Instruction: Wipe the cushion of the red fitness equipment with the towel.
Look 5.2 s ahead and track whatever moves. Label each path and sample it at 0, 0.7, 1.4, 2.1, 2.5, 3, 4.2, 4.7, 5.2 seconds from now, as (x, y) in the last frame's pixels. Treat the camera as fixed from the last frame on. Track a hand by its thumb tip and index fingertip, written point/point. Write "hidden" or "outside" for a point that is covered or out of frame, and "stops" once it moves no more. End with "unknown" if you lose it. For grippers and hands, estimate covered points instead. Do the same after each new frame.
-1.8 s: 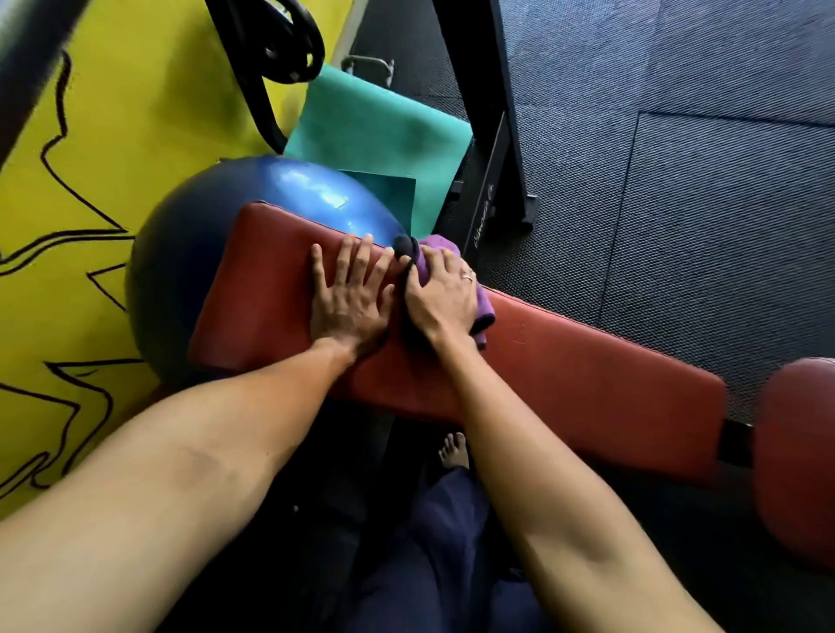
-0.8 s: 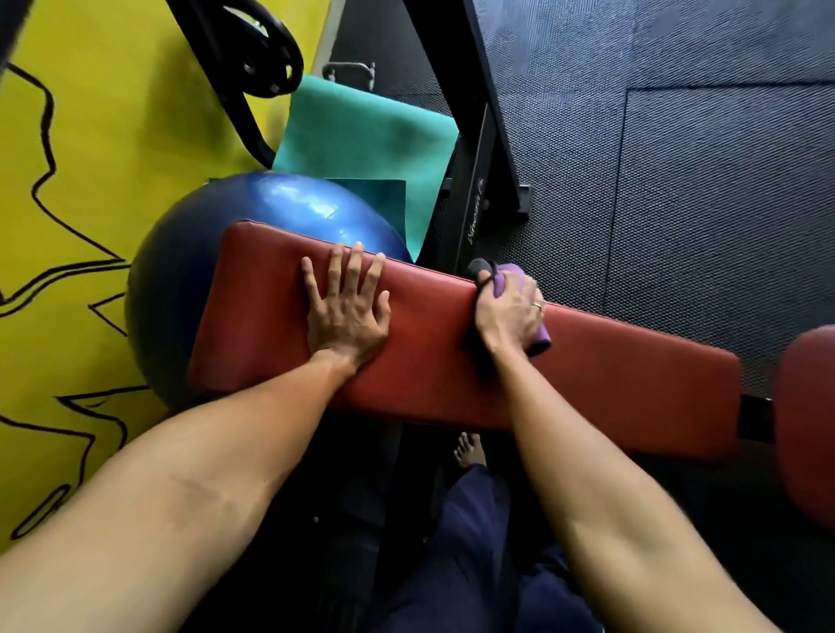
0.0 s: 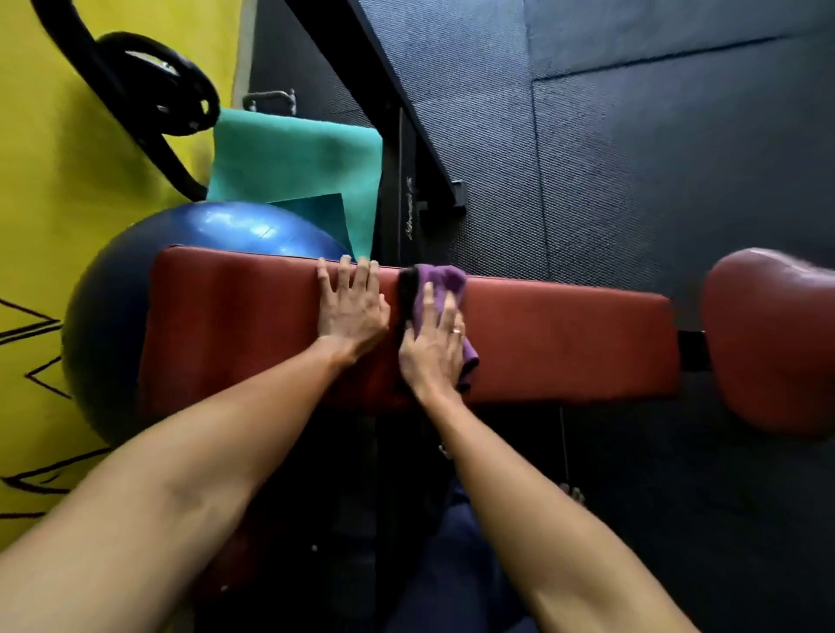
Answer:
purple and gray towel: (438, 311) (454, 335) (464, 358) (490, 381) (532, 378) (538, 357) (554, 293) (525, 283) (538, 295)
left hand: (381, 298)/(368, 267) (417, 306)/(400, 268) (418, 307)/(403, 271) (461, 296)/(448, 274) stops
right hand: (410, 326)/(432, 288) (428, 362)/(449, 326) (443, 391)/(466, 359) (457, 389)/(500, 383) (493, 368)/(531, 381) (507, 360)/(539, 353) (517, 279)/(524, 282) (486, 267)/(485, 268) (502, 271)/(508, 280)

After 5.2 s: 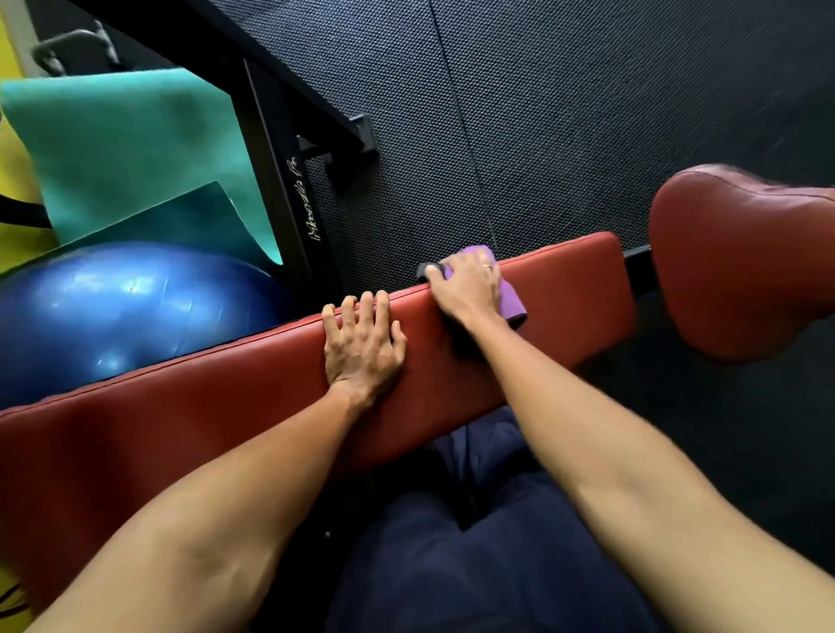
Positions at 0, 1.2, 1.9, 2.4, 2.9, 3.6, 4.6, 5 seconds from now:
purple and gray towel: (480, 286) (527, 314) (532, 330) (557, 337) (560, 359) (582, 355) (550, 307) (542, 267)
left hand: (391, 325)/(373, 297) (440, 318)/(418, 283) (446, 313)/(431, 283) (493, 303)/(470, 267) (511, 293)/(487, 271) (512, 291)/(487, 268) (507, 280)/(488, 268) (509, 279)/(487, 266)
right hand: (433, 269)/(443, 272) (500, 302)/(525, 287) (493, 325)/(523, 308) (529, 333)/(556, 326) (533, 352)/(565, 353) (559, 347)/(590, 358) (528, 328)/(540, 299) (511, 272)/(513, 250)

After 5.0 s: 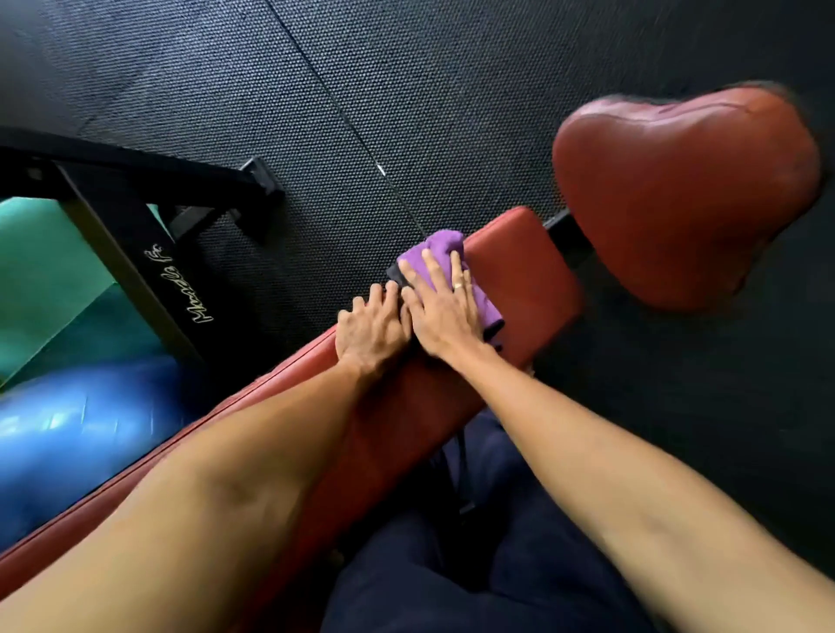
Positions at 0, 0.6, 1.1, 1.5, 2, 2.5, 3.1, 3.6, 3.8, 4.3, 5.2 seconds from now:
purple and gray towel: (444, 277) (455, 270) (451, 275) (490, 254) (540, 268) (548, 292) (554, 301) (551, 312) (565, 303) (562, 283) (535, 234)
left hand: (405, 305)/(386, 293) (406, 307)/(389, 286) (405, 307)/(388, 293) (430, 288)/(412, 285) (464, 282)/(438, 266) (465, 281)/(441, 262) (495, 256)/(474, 226) stops
right hand: (409, 295)/(408, 267) (409, 264)/(415, 268) (430, 297)/(435, 272) (461, 257)/(474, 231) (514, 272)/(538, 254) (526, 300)/(553, 279) (524, 307)/(557, 287) (515, 323)/(553, 307) (537, 305)/(572, 295) (559, 256)/(564, 245) (498, 239)/(509, 219)

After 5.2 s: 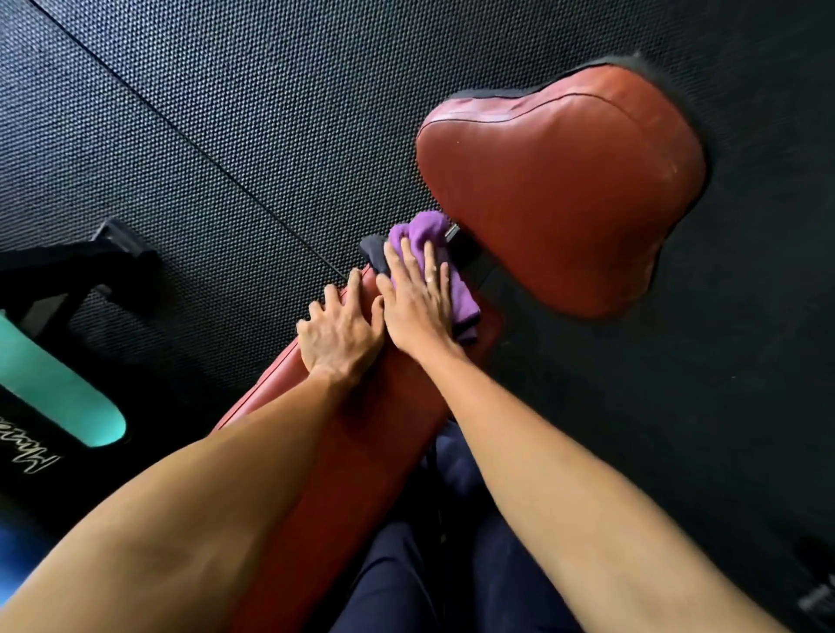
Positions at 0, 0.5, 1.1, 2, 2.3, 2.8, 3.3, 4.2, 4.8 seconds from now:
purple and gray towel: (423, 265) (420, 245) (405, 253) (413, 250) (409, 274) (566, 177) (686, 151) (690, 186) (695, 152)
left hand: (377, 300)/(349, 272) (377, 302)/(349, 272) (376, 302)/(348, 274) (376, 299)/(349, 277) (375, 301)/(347, 276) (438, 243)/(416, 209) (603, 134)/(585, 84) (622, 124)/(577, 76) (584, 138)/(581, 73)
right hand: (380, 283)/(391, 251) (373, 258)/(377, 241) (373, 287)/(374, 259) (391, 268)/(391, 237) (419, 308)/(396, 265) (558, 260)/(534, 175) (618, 206)/(670, 122) (624, 215)/(700, 182) (627, 187)/(674, 125)

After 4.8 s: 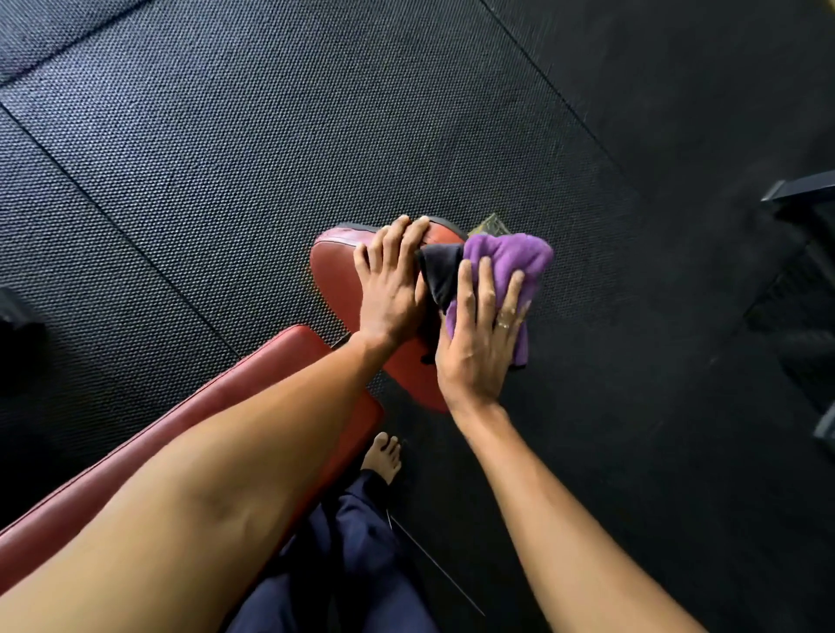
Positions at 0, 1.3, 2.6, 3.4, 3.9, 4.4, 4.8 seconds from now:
purple and gray towel: (491, 285) (395, 223) (350, 265) (334, 261) (315, 271) (316, 266) (340, 280)
left hand: (423, 266)/(418, 224) (405, 291)/(346, 280) (406, 322)/(379, 335) (387, 317)/(371, 329) (387, 318)/(369, 331) (386, 318)/(368, 329) (405, 350)/(394, 354)
right hand: (452, 304)/(474, 265) (389, 280)/(367, 245) (373, 310)/(352, 305) (363, 288)/(332, 289) (336, 318)/(334, 313) (330, 316)/(329, 301) (388, 312)/(346, 313)

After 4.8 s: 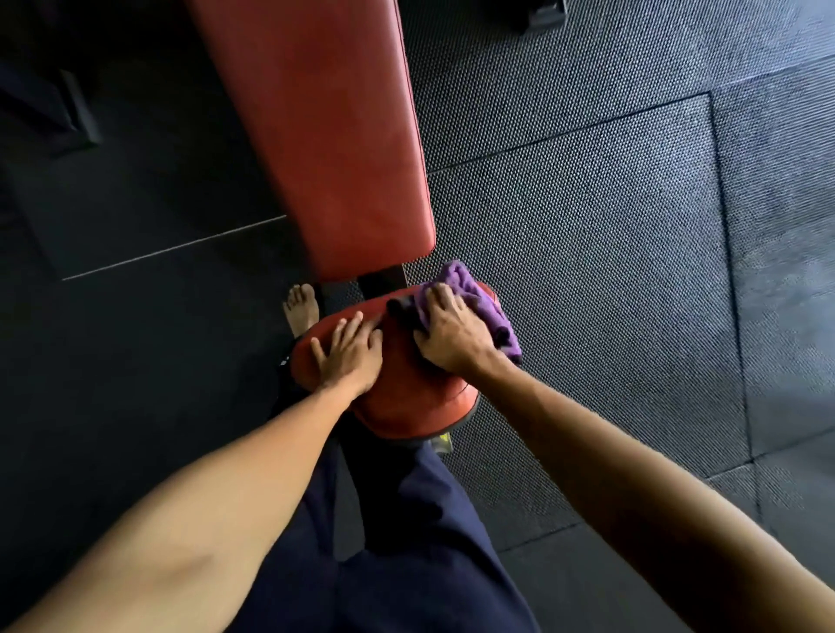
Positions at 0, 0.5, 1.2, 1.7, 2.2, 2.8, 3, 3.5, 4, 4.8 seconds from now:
purple and gray towel: (459, 305) (431, 308) (382, 325) (388, 295) (405, 288) (406, 304) (366, 334) (407, 332) (397, 359) (314, 349)
left hand: (375, 332)/(375, 319) (364, 335)/(360, 319) (331, 343)/(317, 322) (331, 343)/(319, 322) (331, 337)/(316, 318) (333, 331)/(322, 317) (332, 336)/(321, 320) (325, 342)/(315, 324) (323, 346)/(317, 327) (289, 363)/(293, 364)
right hand: (416, 334)/(429, 296) (385, 337)/(391, 315) (349, 349)/(349, 320) (342, 315)/(355, 299) (368, 306)/(390, 285) (381, 334)/(407, 307) (329, 367)/(354, 324) (357, 355)/(392, 319) (361, 394)/(394, 350) (315, 398)/(302, 342)

